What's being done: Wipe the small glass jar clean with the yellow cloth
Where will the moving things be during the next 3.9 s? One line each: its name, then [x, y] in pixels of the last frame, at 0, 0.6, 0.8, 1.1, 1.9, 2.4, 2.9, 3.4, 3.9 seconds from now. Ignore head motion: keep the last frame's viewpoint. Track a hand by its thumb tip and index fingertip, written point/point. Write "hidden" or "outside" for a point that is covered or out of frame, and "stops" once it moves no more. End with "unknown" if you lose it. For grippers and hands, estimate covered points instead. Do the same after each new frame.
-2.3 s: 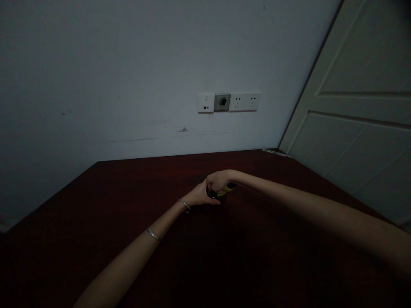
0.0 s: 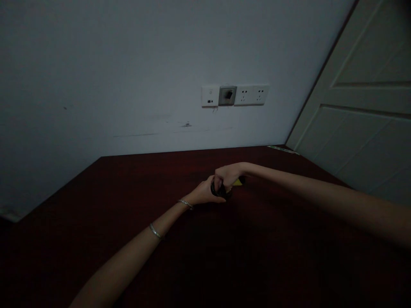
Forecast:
yellow cloth with black trim: [236, 182] [231, 180] [222, 188] [222, 186] [234, 190] [225, 178] [218, 182] [222, 182] [225, 187]
right hand: [230, 188]/[216, 192] [232, 181]/[220, 179] [228, 186]/[218, 185] [229, 185]/[222, 183] [219, 190]/[224, 192] [219, 170]/[218, 176] [233, 191]/[220, 193] [238, 194]/[221, 192] [228, 195]/[227, 197]

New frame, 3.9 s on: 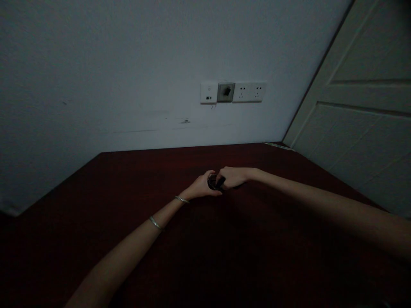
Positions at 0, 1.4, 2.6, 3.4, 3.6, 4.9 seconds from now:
yellow cloth with black trim: [221, 182] [218, 175] hidden [226, 179] [225, 163] [202, 162]
left hand: [221, 195]/[216, 173] [220, 195]/[216, 173] [221, 195]/[217, 174] [222, 195]/[217, 174] [222, 196]/[218, 171] [201, 162]/[203, 160]
right hand: [224, 190]/[223, 191] [227, 181]/[222, 185] unknown

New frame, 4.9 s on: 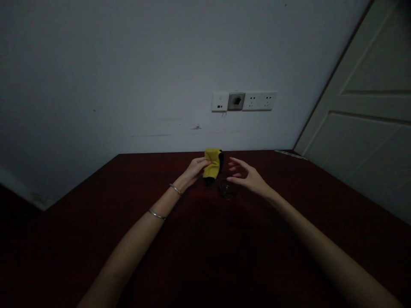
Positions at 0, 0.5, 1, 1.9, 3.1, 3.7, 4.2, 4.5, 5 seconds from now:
yellow cloth with black trim: [213, 163] [197, 158] [205, 160] [225, 184] [224, 188] [226, 190] [222, 191] [225, 193] [216, 185]
left hand: [212, 163]/[213, 162] [195, 154]/[199, 155] [209, 164]/[207, 159] [216, 187]/[230, 185] [223, 191]/[228, 191] [220, 193]/[236, 192] [220, 192]/[234, 188] [223, 193]/[235, 186] [224, 191]/[234, 191]
right hand: [229, 180]/[229, 160] [230, 200]/[231, 171] [228, 199]/[231, 172] [229, 200]/[231, 171] [229, 200]/[229, 174] [229, 201]/[228, 177] [229, 199]/[228, 177] [228, 200]/[226, 181] [229, 202]/[228, 185]

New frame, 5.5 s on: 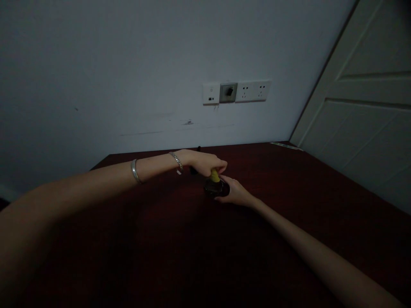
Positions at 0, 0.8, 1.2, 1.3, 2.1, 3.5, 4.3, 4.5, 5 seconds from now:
yellow cloth with black trim: [213, 175] [195, 185] [205, 184] [205, 183] [206, 190] [203, 158] [204, 154] [208, 152] [227, 157]
small glass jar: [218, 188] [217, 189] [216, 189] [216, 189] [218, 188] [214, 183] [205, 179] stops
left hand: [207, 175]/[219, 177] [207, 191]/[221, 182] [206, 184]/[220, 178] [206, 181]/[221, 176] [219, 187]/[228, 177] [199, 155]/[204, 138] [199, 153]/[195, 134] [201, 154]/[199, 132] [201, 186]/[205, 159]

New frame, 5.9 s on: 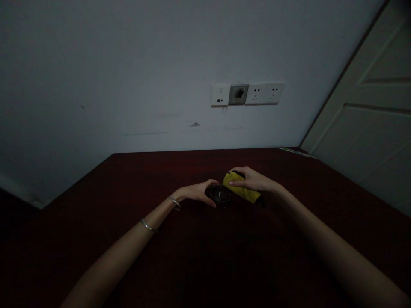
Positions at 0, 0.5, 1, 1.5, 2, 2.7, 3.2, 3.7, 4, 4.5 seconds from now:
yellow cloth with black trim: [242, 187] [237, 180] [233, 179] [231, 179] [231, 180] [223, 176] [224, 178] [218, 184] stops
right hand: [229, 183]/[226, 178] [221, 178]/[222, 175] [219, 180]/[219, 178] [218, 178]/[218, 178] [218, 179]/[219, 177] [226, 177]/[216, 175] [226, 182]/[216, 179] [223, 185]/[211, 187] [227, 185]/[213, 190] unknown

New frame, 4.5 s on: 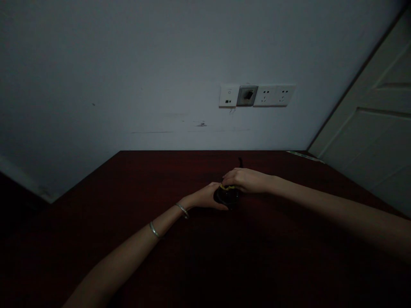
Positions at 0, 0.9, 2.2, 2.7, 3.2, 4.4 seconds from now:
yellow cloth with black trim: [231, 189] [232, 188] [241, 189] [245, 185] [235, 187] [233, 184]
left hand: [227, 211]/[229, 195] [228, 211]/[229, 194] [227, 210]/[228, 187] [227, 210]/[228, 186] [227, 209]/[231, 190] [228, 210]/[232, 189]

